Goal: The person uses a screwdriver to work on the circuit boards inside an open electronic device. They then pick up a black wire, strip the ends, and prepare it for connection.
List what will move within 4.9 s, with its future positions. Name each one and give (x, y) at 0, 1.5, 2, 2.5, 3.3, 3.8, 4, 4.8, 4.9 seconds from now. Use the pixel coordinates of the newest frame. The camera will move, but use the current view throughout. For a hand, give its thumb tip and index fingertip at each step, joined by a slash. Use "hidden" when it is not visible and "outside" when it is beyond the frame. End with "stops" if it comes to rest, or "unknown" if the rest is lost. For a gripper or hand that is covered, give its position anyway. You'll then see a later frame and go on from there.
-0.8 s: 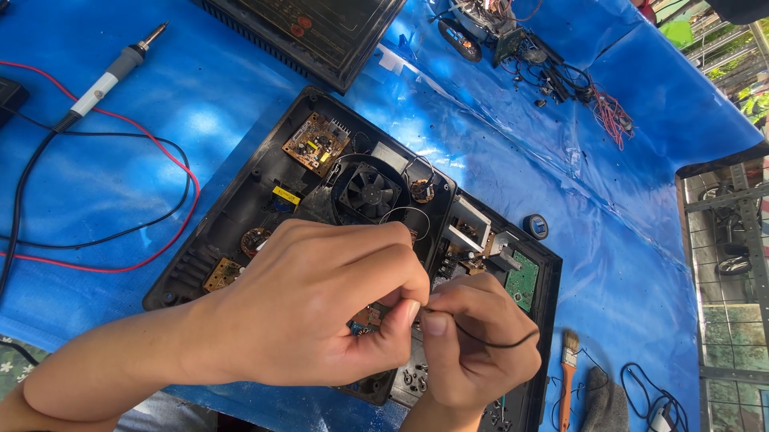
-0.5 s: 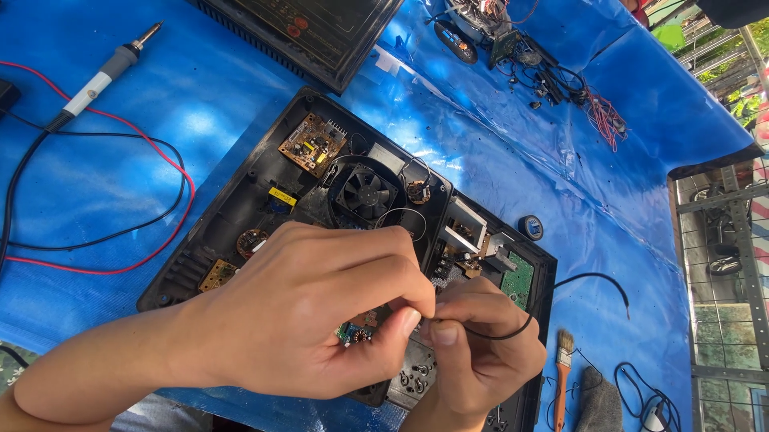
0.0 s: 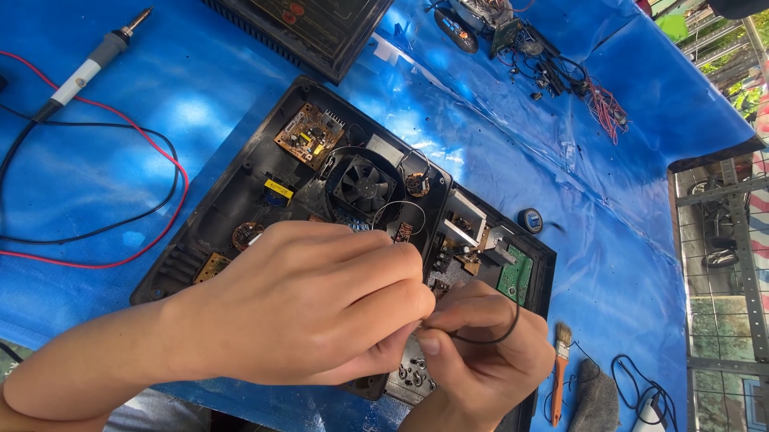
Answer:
short black wire: (512, 326) (513, 308) (510, 304) (500, 301) (410, 392) (376, 427) outside outside outside
green-handled screwdriver: hidden hidden hidden hidden (501, 356) (501, 356) (501, 356) outside outside
left hand: (413, 302)/(377, 310) (378, 282)/(368, 304) (409, 300)/(381, 302) (409, 272)/(393, 289) (428, 313)/(445, 285) (354, 381)/(365, 395) outside/(361, 425) (342, 416)/(346, 411) (342, 417)/(350, 412)
right hand: (427, 329)/(432, 315) (418, 312)/(432, 300) (421, 318)/(434, 300) (419, 290)/(423, 291) (435, 316)/(432, 312) (455, 409)/(440, 408) (521, 372)/(522, 365) (445, 426)/(449, 425) (436, 425)/(432, 424)

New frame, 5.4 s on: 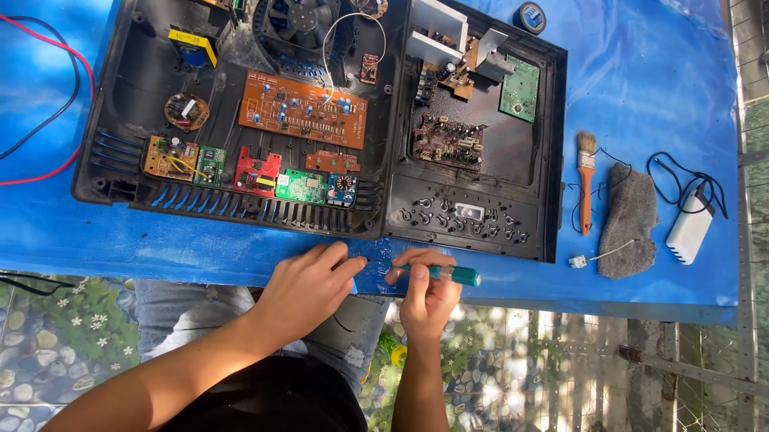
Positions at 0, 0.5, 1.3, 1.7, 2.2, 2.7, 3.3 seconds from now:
short black wire: (341, 325) (350, 324) (346, 326) (336, 326) (311, 295) (342, 365) (333, 370)
green-handled screwdriver: (436, 272) (432, 278) (387, 277) (392, 275) (442, 302) (412, 312) (416, 312)
left hand: (347, 271)/(360, 266) (346, 273)/(360, 265) (347, 273)/(348, 276) (343, 267)/(345, 269) (337, 293)/(348, 279) (340, 317)/(344, 306) (343, 322)/(344, 317)
right hand: (423, 263)/(414, 265) (413, 267)/(407, 269) (363, 266)/(367, 268) (368, 263)/(369, 269) (403, 291)/(404, 283) (366, 310)/(361, 304) (372, 316)/(368, 313)

